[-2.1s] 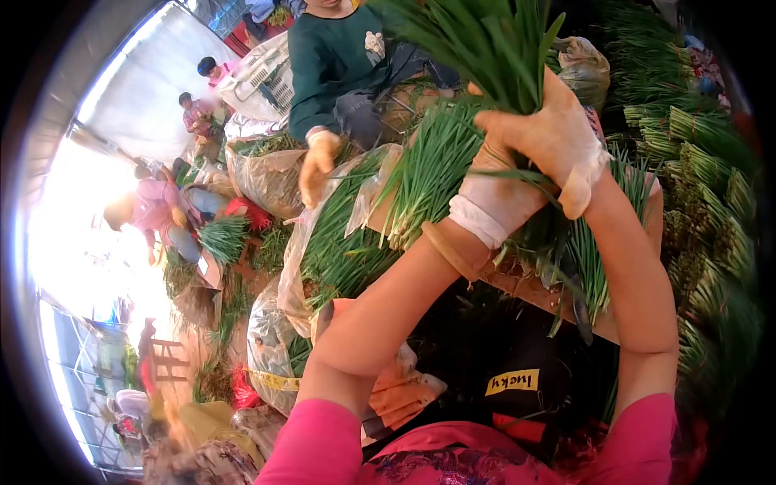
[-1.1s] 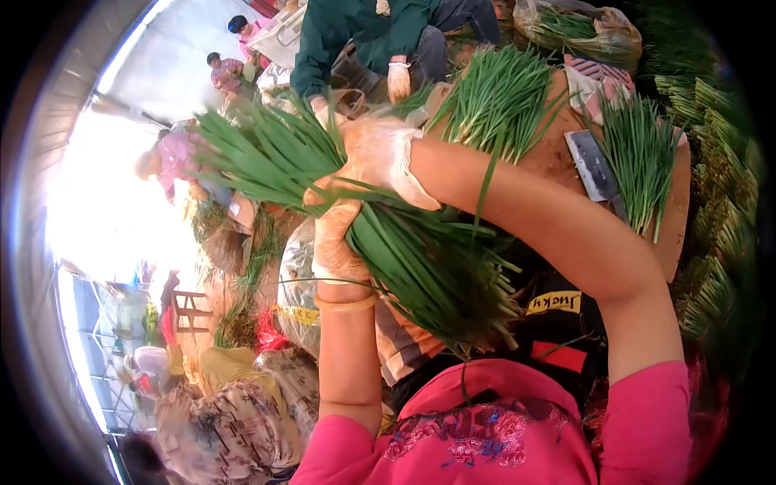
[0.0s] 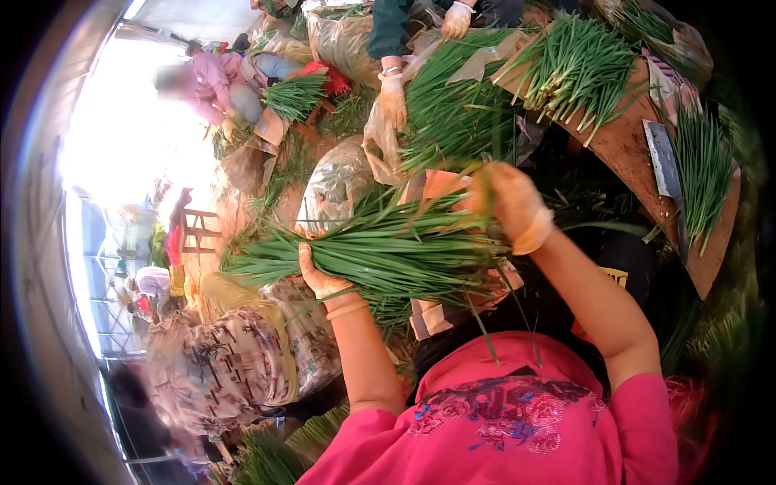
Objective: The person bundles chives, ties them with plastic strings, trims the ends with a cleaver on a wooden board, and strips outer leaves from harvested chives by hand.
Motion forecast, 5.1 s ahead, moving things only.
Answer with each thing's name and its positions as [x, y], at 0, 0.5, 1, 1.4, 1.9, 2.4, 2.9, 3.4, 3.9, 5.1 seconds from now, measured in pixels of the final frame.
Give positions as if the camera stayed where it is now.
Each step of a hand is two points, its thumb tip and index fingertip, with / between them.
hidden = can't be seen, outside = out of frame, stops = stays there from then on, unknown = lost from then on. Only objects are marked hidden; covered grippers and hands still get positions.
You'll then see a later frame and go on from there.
bunch of green chives: [370, 252] [382, 255] [394, 251] [401, 257] [397, 264] [389, 265] [393, 263] [382, 269] [383, 266] [393, 264]
left hand: [302, 247]/[309, 229] [306, 253]/[317, 233] [317, 265]/[327, 249] [323, 265]/[336, 247] [310, 264]/[322, 246] [307, 262]/[312, 241] [312, 259]/[321, 242] [314, 259]/[313, 243] [309, 264]/[317, 247] [324, 273]/[329, 259]
right hand: [487, 170]/[475, 175] [506, 257]/[513, 203] [568, 195]/[562, 199] [501, 202]/[485, 206] [530, 218]/[523, 223] [507, 239]/[497, 228] [503, 242]/[499, 231] [580, 243]/[577, 233] [532, 249]/[532, 248] [565, 267]/[559, 257]

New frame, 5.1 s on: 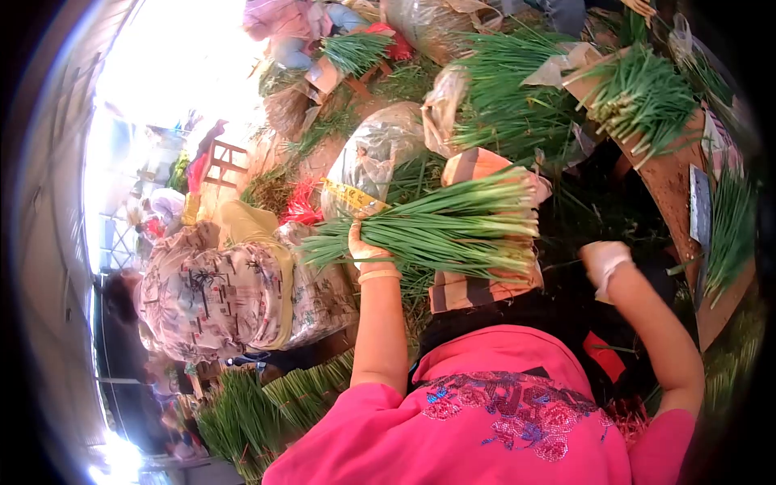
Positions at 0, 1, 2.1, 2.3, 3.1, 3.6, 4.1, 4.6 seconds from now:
bunch of green chives: [424, 230] [449, 236] [446, 244] [447, 241] [442, 236] [434, 233] [424, 228] [441, 232]
left hand: [352, 222]/[361, 210] [367, 217]/[383, 202] [374, 210]/[390, 201] [372, 209]/[387, 200] [367, 208]/[384, 199] [372, 211]/[381, 195] [373, 203]/[379, 185] [372, 212]/[388, 200]
right hand: [592, 276]/[588, 266] [543, 178]/[527, 191] [530, 234]/[513, 233] [608, 207]/[598, 211] [565, 324]/[567, 324] [496, 231]/[507, 207] [465, 207]/[464, 204] [672, 199]/[666, 193]

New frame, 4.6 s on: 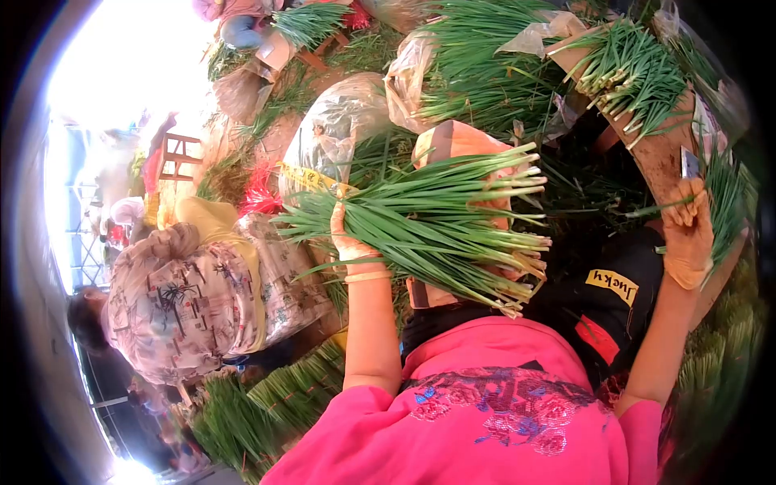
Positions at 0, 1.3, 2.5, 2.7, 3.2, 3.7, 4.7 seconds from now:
bunch of green chives: [418, 221] [411, 226] [404, 226] [411, 226] [416, 227] [398, 227] [430, 233]
left hand: [339, 204]/[355, 189] [330, 204]/[348, 190] [326, 213]/[342, 189] [330, 215]/[347, 194] [335, 211]/[353, 193] [325, 214]/[339, 192] [340, 235]/[359, 218]
right hand: [676, 194]/[669, 186] [542, 252]/[545, 247] [462, 207]/[459, 207] [577, 168]/[570, 184] [569, 190]/[564, 177] [419, 227]/[416, 220] [545, 275]/[548, 269]

